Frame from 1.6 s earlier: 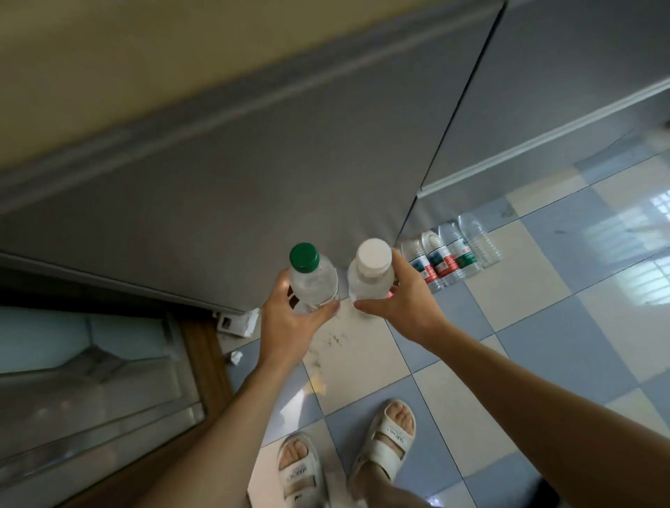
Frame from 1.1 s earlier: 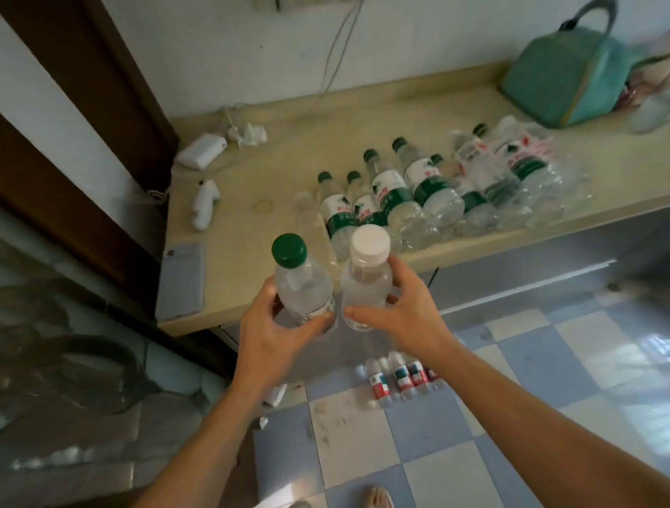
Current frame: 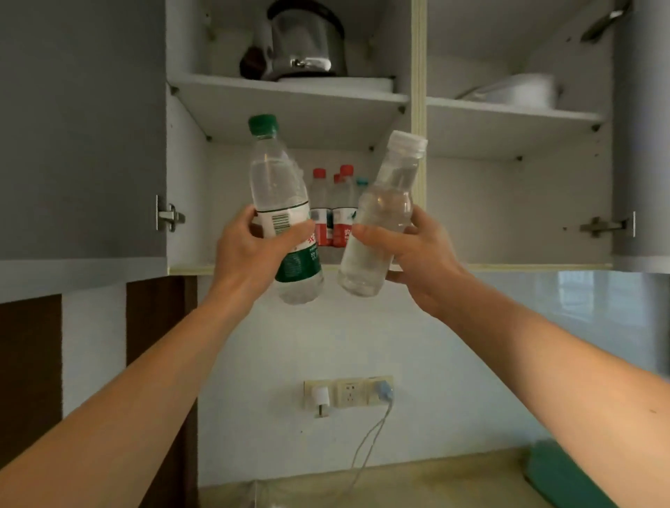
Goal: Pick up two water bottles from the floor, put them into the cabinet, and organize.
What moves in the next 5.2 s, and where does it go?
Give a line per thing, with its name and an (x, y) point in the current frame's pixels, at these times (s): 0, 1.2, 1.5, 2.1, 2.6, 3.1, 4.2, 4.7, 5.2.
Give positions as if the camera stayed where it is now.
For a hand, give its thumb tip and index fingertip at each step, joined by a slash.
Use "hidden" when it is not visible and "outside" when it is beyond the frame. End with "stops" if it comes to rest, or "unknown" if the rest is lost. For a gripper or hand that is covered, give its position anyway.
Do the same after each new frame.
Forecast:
green-capped water bottle: (284, 215) (327, 212) (339, 213) (345, 214) (342, 213) (293, 214) (250, 220) stops
small white-capped water bottle: hidden (295, 211) (295, 211) (295, 211) (296, 211) (249, 213) (226, 214) (226, 219) (223, 221)
left hand: (309, 224)/(284, 212) (344, 240)/(332, 217) (354, 243)/(340, 210) (349, 231)/(335, 207) (310, 232)/(285, 199) (263, 233)/(243, 193) (237, 236)/(216, 195) (231, 247)/(232, 187) (226, 245)/(226, 189)
right hand: (355, 231)/(373, 209) (358, 248)/(376, 185) (363, 252)/(356, 215) (354, 232)/(363, 211) (329, 231)/(352, 208) (281, 233)/(300, 211) (246, 243)/(252, 233) stops

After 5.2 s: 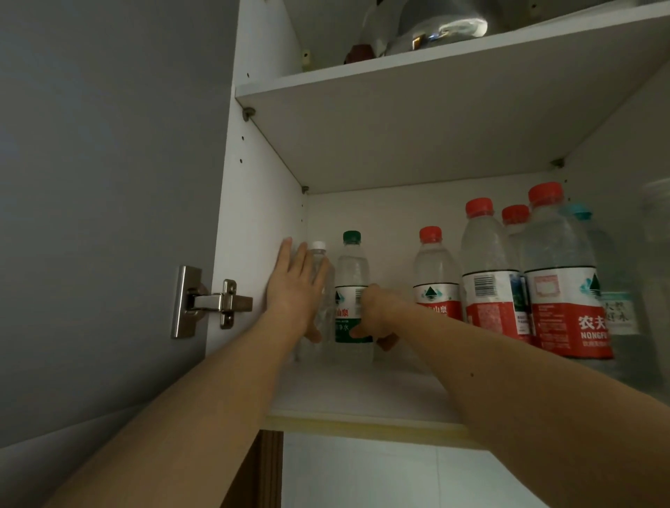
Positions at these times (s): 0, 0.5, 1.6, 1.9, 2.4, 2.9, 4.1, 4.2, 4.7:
short red-capped water bottle: (437, 293) (437, 293) (437, 293) (437, 293) (437, 297) (424, 298) (384, 299) (382, 298) (389, 301)
red-capped water bottle: (492, 288) (492, 288) (492, 288) (492, 288) (487, 292) (478, 292) (424, 296) stops
left hand: (323, 335)/(324, 251) (319, 332)/(319, 250) (423, 262)/(386, 237) (449, 292)/(408, 250) (445, 316)/(434, 271) (430, 317)/(422, 273) (404, 343)/(384, 244) (400, 342)/(385, 247) (397, 348)/(390, 251)
right hand: (351, 333)/(362, 310) (352, 332)/(364, 310) (460, 276)/(453, 222) (460, 277)/(470, 212) (487, 288)/(495, 235) (480, 295)/(500, 251) (421, 318)/(429, 301) (420, 320)/(427, 304) (418, 317)/(435, 292)

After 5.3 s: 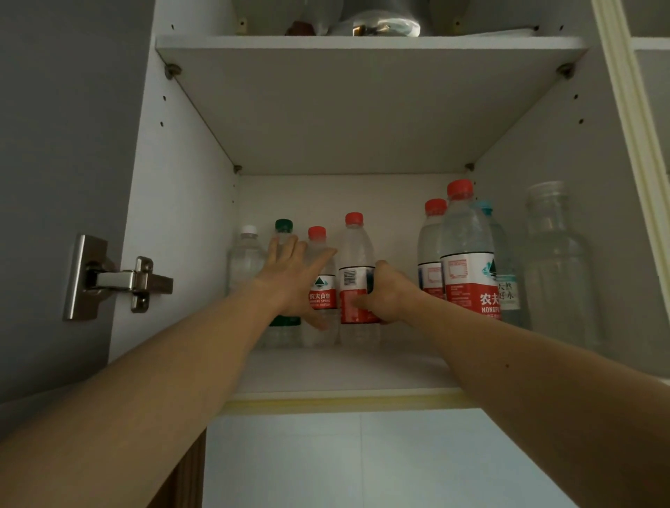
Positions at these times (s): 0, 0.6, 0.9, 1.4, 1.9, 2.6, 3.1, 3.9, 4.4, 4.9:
red-capped water bottle: (469, 268) (469, 268) (469, 268) (469, 268) (464, 274) (361, 274) (273, 277) stops
red-capped water bottle: (432, 270) (432, 270) (432, 270) (432, 270) (432, 270) (432, 270) (432, 270) (432, 270) (440, 279) (414, 280)
teal-capped water bottle: (502, 274) (502, 274) (502, 274) (502, 274) (502, 274) (502, 274) (502, 274) (502, 274) (488, 287) (456, 284)
left hand: (327, 326)/(331, 244) (327, 319)/(324, 242) (329, 307)/(323, 242) (340, 250)/(328, 226) (509, 237)/(446, 207) (394, 266)/(359, 218) (292, 273)/(256, 222) (459, 226)/(421, 192) (457, 275)/(414, 212) (437, 276)/(399, 206)
right hand: (352, 299)/(367, 276) (350, 301)/(361, 282) (351, 300)/(366, 282) (423, 258)/(416, 244) (526, 297)/(544, 239) (520, 298)/(553, 240) (509, 296)/(543, 239) (478, 225)/(498, 169) (466, 222)/(460, 201) (447, 220)/(442, 210)

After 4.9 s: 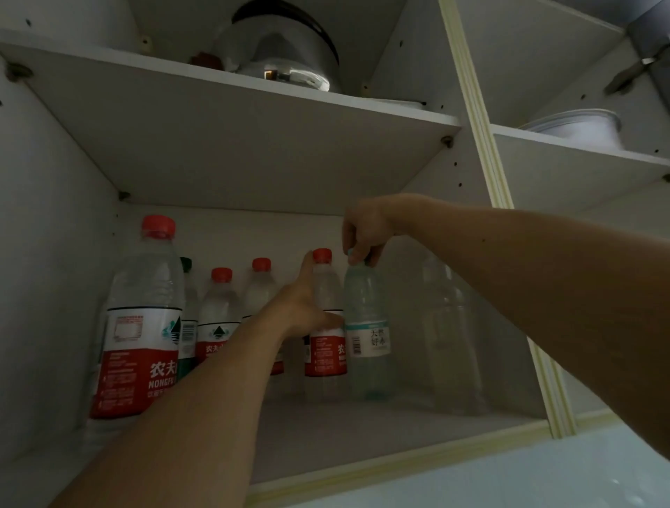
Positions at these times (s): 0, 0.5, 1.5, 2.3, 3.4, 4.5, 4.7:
clear unlabeled bottle with wide white cap: (450, 333) (450, 333) (450, 333) (450, 333) (450, 333) (394, 326) (385, 327)
red-capped water bottle: (325, 325) (309, 327) stops
teal-capped water bottle: (366, 327) (350, 330) (338, 327) stops
left hand: (346, 321)/(311, 248) (325, 345)/(312, 254) (310, 359)/(314, 272) (304, 372)/(310, 280) (317, 349)/(303, 292) (311, 359)/(313, 291) (320, 362)/(314, 290)
right hand: (356, 264)/(352, 254) (335, 270)/(335, 258) (327, 357)/(342, 304) (340, 362)/(351, 309) (370, 288)/(367, 244) (378, 363)/(411, 311) (374, 365)/(398, 324)

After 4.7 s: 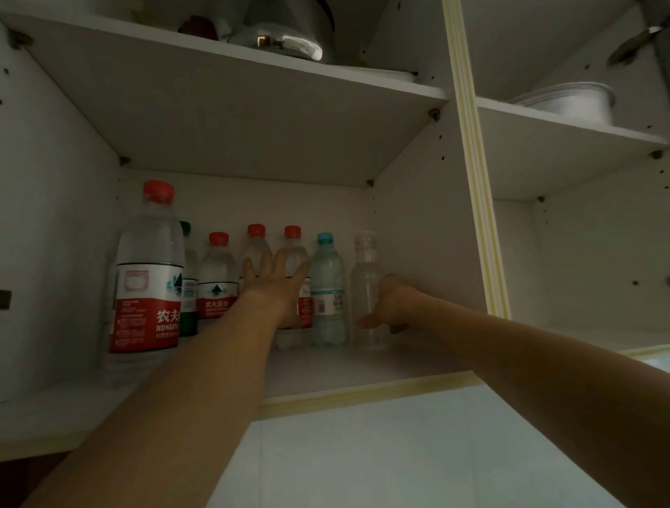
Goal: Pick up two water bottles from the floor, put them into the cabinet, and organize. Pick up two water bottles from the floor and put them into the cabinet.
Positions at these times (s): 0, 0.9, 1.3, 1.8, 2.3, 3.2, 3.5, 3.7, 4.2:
left hand: (308, 319)/(305, 256) (299, 306)/(307, 252) (287, 306)/(306, 248) (330, 261)/(312, 250) (466, 492)/outside unknown
right hand: (356, 323)/(382, 288) (374, 330)/(354, 258) (371, 327)/(355, 264) (362, 282)/(372, 266) (555, 478)/outside unknown

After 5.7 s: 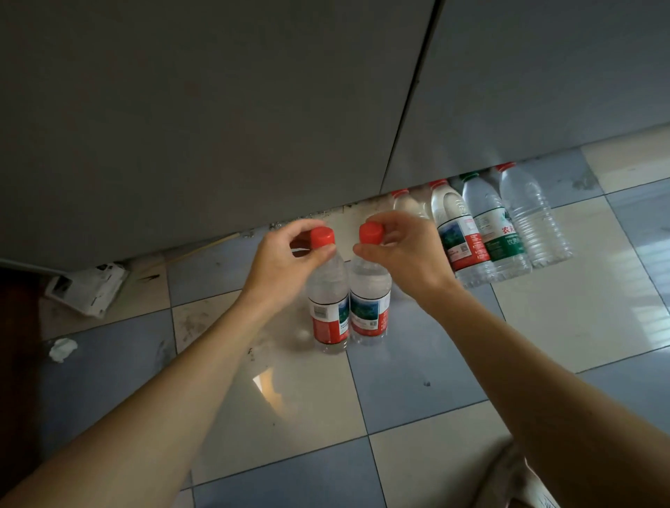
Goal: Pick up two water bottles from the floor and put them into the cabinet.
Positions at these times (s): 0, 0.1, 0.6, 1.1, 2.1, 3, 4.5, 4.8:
red-capped bottle with landscape label: (328, 295) (326, 287) (313, 266) (318, 265) hidden hidden hidden hidden
left hand: (333, 248)/(329, 225) (331, 254)/(327, 227) (319, 270)/(318, 236) (338, 288)/(317, 253) unknown
right hand: (355, 248)/(366, 224) (355, 247)/(368, 221) (351, 292)/(358, 249) (344, 303)/(363, 267) unknown

